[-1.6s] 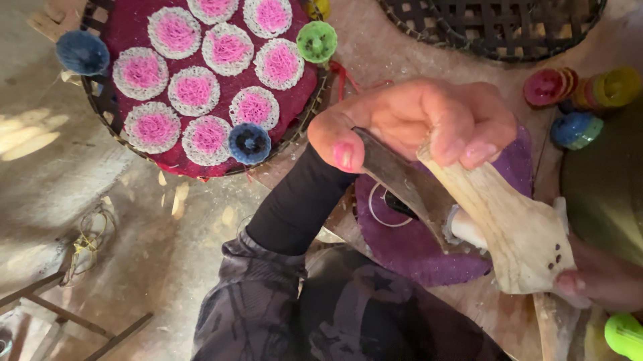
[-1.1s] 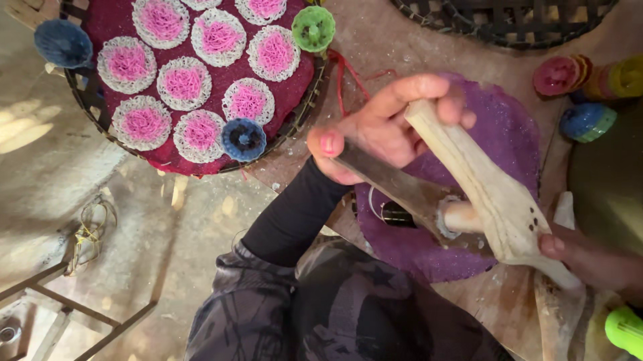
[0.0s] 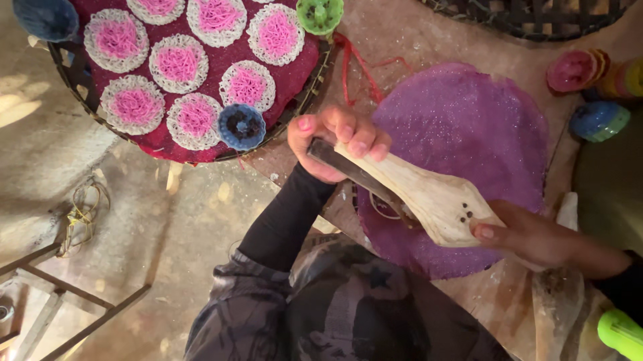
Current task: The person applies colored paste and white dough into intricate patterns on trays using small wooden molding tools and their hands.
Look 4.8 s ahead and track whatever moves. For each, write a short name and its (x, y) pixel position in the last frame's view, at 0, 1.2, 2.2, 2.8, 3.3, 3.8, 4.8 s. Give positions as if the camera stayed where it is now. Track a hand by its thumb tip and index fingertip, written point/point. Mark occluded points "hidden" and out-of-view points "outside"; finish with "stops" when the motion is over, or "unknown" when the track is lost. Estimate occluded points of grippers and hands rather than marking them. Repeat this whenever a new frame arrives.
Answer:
light wooden press plunger: (444, 204) (431, 200) (413, 130) (419, 120) (392, 103) (467, 116) (434, 134)
dark wooden press handle with barrel: (392, 199) (386, 197) (324, 109) (366, 134) (361, 138) (407, 124) (385, 140)
thin white ring mold: (388, 201) (388, 201) (388, 201) (410, 188) hidden hidden (391, 136)
left hand: (307, 122)/(341, 144) (303, 98)/(333, 125) (418, 162)/(407, 114) (424, 161)/(417, 123) (404, 147)/(389, 106) (443, 151)/(442, 91) (299, 49)/(326, 85)
right hand: (479, 229)/(463, 226) (463, 221)/(463, 227) (420, 186)/(423, 173) (395, 211)/(420, 166) (398, 174)/(393, 144) (516, 184)/(482, 169) (463, 161)/(482, 180)

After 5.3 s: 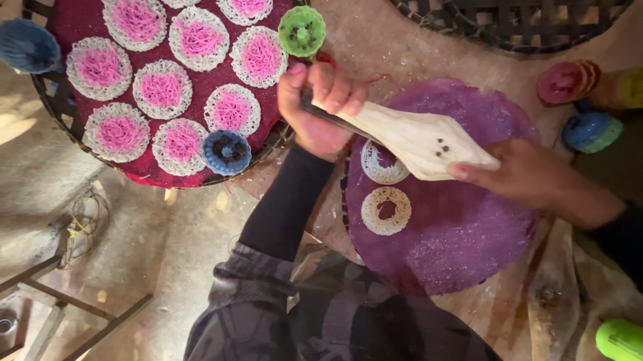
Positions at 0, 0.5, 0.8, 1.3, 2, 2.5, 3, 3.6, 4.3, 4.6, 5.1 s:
light wooden press plunger: (430, 143) (437, 160) (445, 118) (309, 120) (350, 112) (360, 104) (338, 82) (449, 202) (623, 336) outside outside
dark wooden press handle with barrel: (362, 132) (390, 165) (387, 107) (326, 104) (227, 100) (252, 88) (201, 52) (342, 140) (478, 225) (466, 226) (488, 229)
thin white ring mold: (383, 162) (383, 162) (383, 162) (398, 155) (427, 238) (413, 143) stops
round woven tray with purple mesh liner: (442, 196) (442, 196) (442, 196) (442, 196) (442, 196) (443, 175) (462, 189) (487, 192) stops
left hand: (294, 66)/(314, 104) (281, 80)/(337, 90) (426, 142)/(441, 107) (340, 134)/(321, 104) (375, 133)/(365, 105) (387, 129)/(379, 97) (376, 111)/(359, 70) (437, 213)/(450, 190) (445, 244)/(453, 219) (442, 240)/(458, 216) (471, 246)/(486, 213)
right hand: (453, 172)/(479, 174) (466, 181)/(487, 203) (512, 153)/(476, 176) (382, 175)/(412, 126) (419, 253)/(466, 211) (536, 180)/(551, 176) (512, 263)/(506, 263) (535, 283)/(544, 263) (640, 295)/outside outside outside

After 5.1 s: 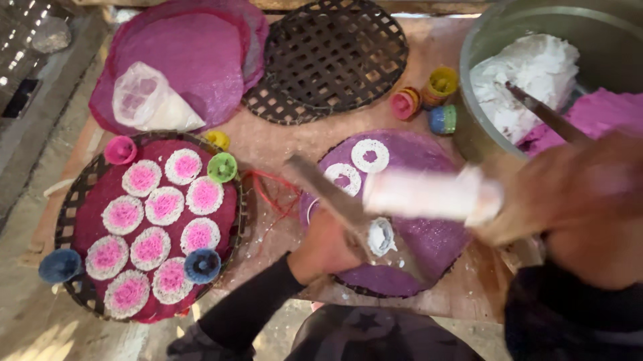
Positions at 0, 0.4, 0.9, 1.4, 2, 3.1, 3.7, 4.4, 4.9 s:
light wooden press plunger: (467, 199) (386, 161) (316, 151) (294, 156) (315, 136) (309, 102) (300, 113) (337, 167) (383, 239)
dark wooden press handle with barrel: (377, 236) (330, 262) (292, 242) (285, 243) (321, 207) (374, 143) (364, 142) (228, 176) (280, 181)
dark flat spatula for white dough: (548, 113) (548, 113) (529, 95) (544, 91) (540, 151) (453, 192) (418, 205) (527, 91) (550, 117)
left hand: (375, 255)/(367, 226) (337, 223)/(345, 196) (282, 188)/(292, 177) (262, 197)/(261, 178) (319, 189)/(316, 174) (356, 151)/(345, 129) (356, 129)/(342, 116) (259, 178)/(269, 151) (361, 164)/(347, 135)
right hand: (592, 191)/(577, 187) (464, 143)/(457, 141) (553, 106)/(556, 109) (563, 119)/(569, 116) (555, 163)/(554, 164) (501, 233)/(498, 200) (424, 236)/(424, 217) (539, 94)/(551, 103) (419, 205)/(339, 243)

